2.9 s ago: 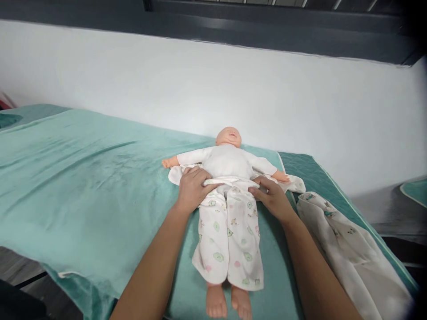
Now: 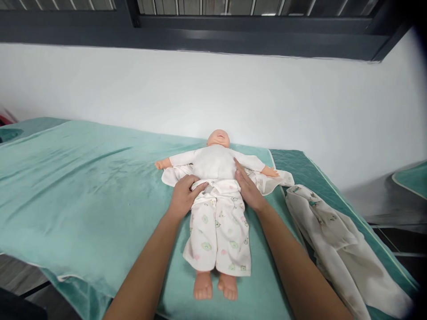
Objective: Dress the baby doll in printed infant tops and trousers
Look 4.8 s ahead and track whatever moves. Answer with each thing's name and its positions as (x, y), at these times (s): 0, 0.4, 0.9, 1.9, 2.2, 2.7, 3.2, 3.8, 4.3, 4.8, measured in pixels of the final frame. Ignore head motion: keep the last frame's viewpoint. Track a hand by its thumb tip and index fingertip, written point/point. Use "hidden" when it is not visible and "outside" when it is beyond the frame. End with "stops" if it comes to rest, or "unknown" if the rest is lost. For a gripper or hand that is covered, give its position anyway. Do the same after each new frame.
baby doll: (216, 165) (216, 165) (216, 165) (216, 165) (216, 165) (216, 165) (216, 165) (221, 164) (222, 169) (224, 170)
pink and green printed trousers: (218, 226) (218, 227) (217, 228) (219, 229) (218, 233) (218, 234) (219, 232) (219, 211) (217, 217) (218, 222)
left hand: (205, 183)/(200, 188) (205, 183)/(200, 189) (206, 183)/(199, 188) (207, 189)/(201, 193) (208, 193)/(200, 200) (203, 191)/(196, 203) (193, 214)/(199, 204) (193, 192)/(198, 184) (192, 215)/(198, 210) (192, 215)/(196, 209)
right hand: (236, 171)/(233, 158) (239, 164)/(237, 156) (232, 147)/(231, 152) (218, 200)/(227, 191) (222, 199)/(233, 202) (226, 199)/(234, 201) (234, 217)/(238, 200) (234, 196)/(240, 194) (233, 197)/(234, 194) (233, 212)/(235, 213)

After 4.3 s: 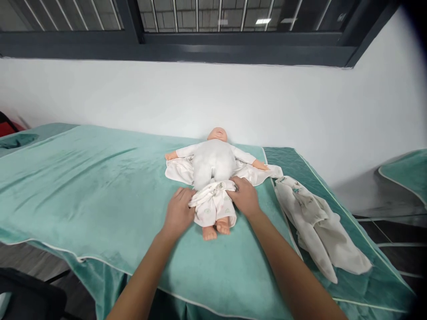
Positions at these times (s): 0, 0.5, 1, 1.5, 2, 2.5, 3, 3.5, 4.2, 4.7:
pink and green printed trousers: (213, 204) (214, 207) (215, 201) (217, 203) (219, 202) (216, 206) (215, 236) hidden hidden (99, 212)
left hand: (192, 202)/(197, 197) (192, 202)/(196, 197) (200, 185)/(201, 183) (196, 203)/(201, 204) (214, 236)/(203, 190) (210, 223)/(205, 195) (203, 247)/(208, 211) unknown
right hand: (227, 187)/(228, 184) (227, 198)/(229, 199) (226, 193)/(231, 185) (229, 191)/(231, 183) (229, 191)/(231, 186) (220, 232)/(224, 208) (232, 249)/(224, 229) unknown

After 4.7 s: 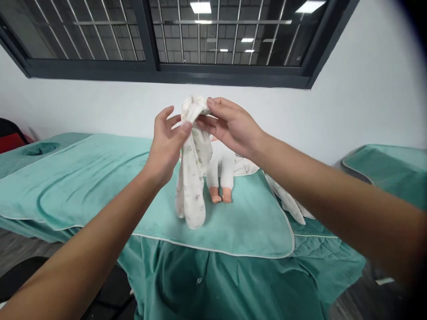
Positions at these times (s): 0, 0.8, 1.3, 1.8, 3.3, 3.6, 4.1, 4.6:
pink and green printed trousers: (193, 160) (192, 188) (188, 190) (188, 189) (190, 184) (190, 184) (190, 185) (184, 184)
left hand: (189, 125)/(184, 118) (192, 169)/(188, 163) (187, 175)/(186, 169) (186, 173)/(184, 169) (187, 172)/(183, 169) (187, 172)/(183, 169) (187, 172)/(183, 169) (209, 155)/(205, 157)
right hand: (205, 100)/(210, 112) (195, 291)/(198, 278) (209, 302)/(206, 301) (238, 163)/(241, 164) (230, 153)/(229, 153) (235, 149)/(233, 150) (233, 150)/(231, 153) (232, 136)/(235, 136)

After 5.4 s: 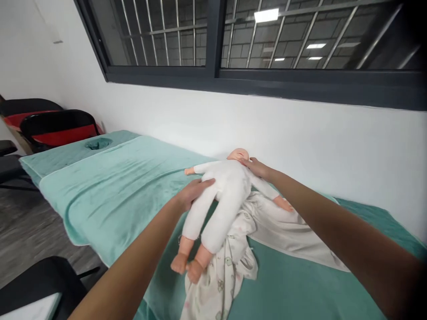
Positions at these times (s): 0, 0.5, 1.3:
baby doll: (225, 181) (196, 171) (202, 184)
pink and green printed trousers: (222, 269) (222, 269) (259, 282)
white printed infant top: (284, 228) (284, 228) (266, 208)
left hand: (214, 181)/(216, 183) (187, 171)/(190, 178) (259, 267)/(270, 275)
right hand: (241, 158)/(249, 160) (215, 155)/(220, 158) (285, 213)/(279, 209)

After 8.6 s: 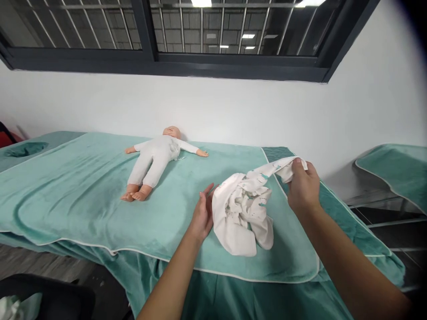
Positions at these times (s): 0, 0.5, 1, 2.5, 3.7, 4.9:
cream infant top with label: (238, 220) (230, 227) (229, 213) (229, 212) (235, 212) (258, 209)
teal printed infant trousers: (261, 185) (238, 201) (288, 185) (307, 185) outside outside
left hand: (201, 192)/(214, 184) (216, 196)/(219, 190) (207, 193)/(216, 190) (205, 192)/(217, 190) (232, 187)/(235, 172) (217, 166)/(231, 160)
right hand: (294, 161)/(290, 164) (242, 204)/(242, 195) (300, 182)/(306, 175) (308, 184)/(308, 177) (237, 181)/(232, 164) (284, 193)/(288, 181)

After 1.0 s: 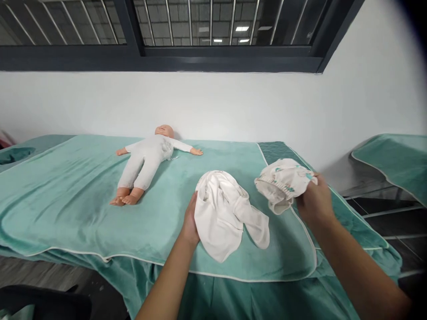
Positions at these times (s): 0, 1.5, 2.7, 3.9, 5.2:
cream infant top with label: (223, 213) (224, 212) (228, 213) (247, 213) (244, 224)
teal printed infant trousers: (283, 182) (303, 181) outside stops
left hand: (200, 194)/(210, 190) (198, 192)/(211, 190) (223, 188)/(227, 172) (198, 168)/(216, 161) (218, 190)/(214, 195)
right hand: (295, 178)/(301, 171) (304, 180)/(304, 173) (230, 181)/(224, 163) (275, 194)/(281, 180) (307, 161)/(283, 164)

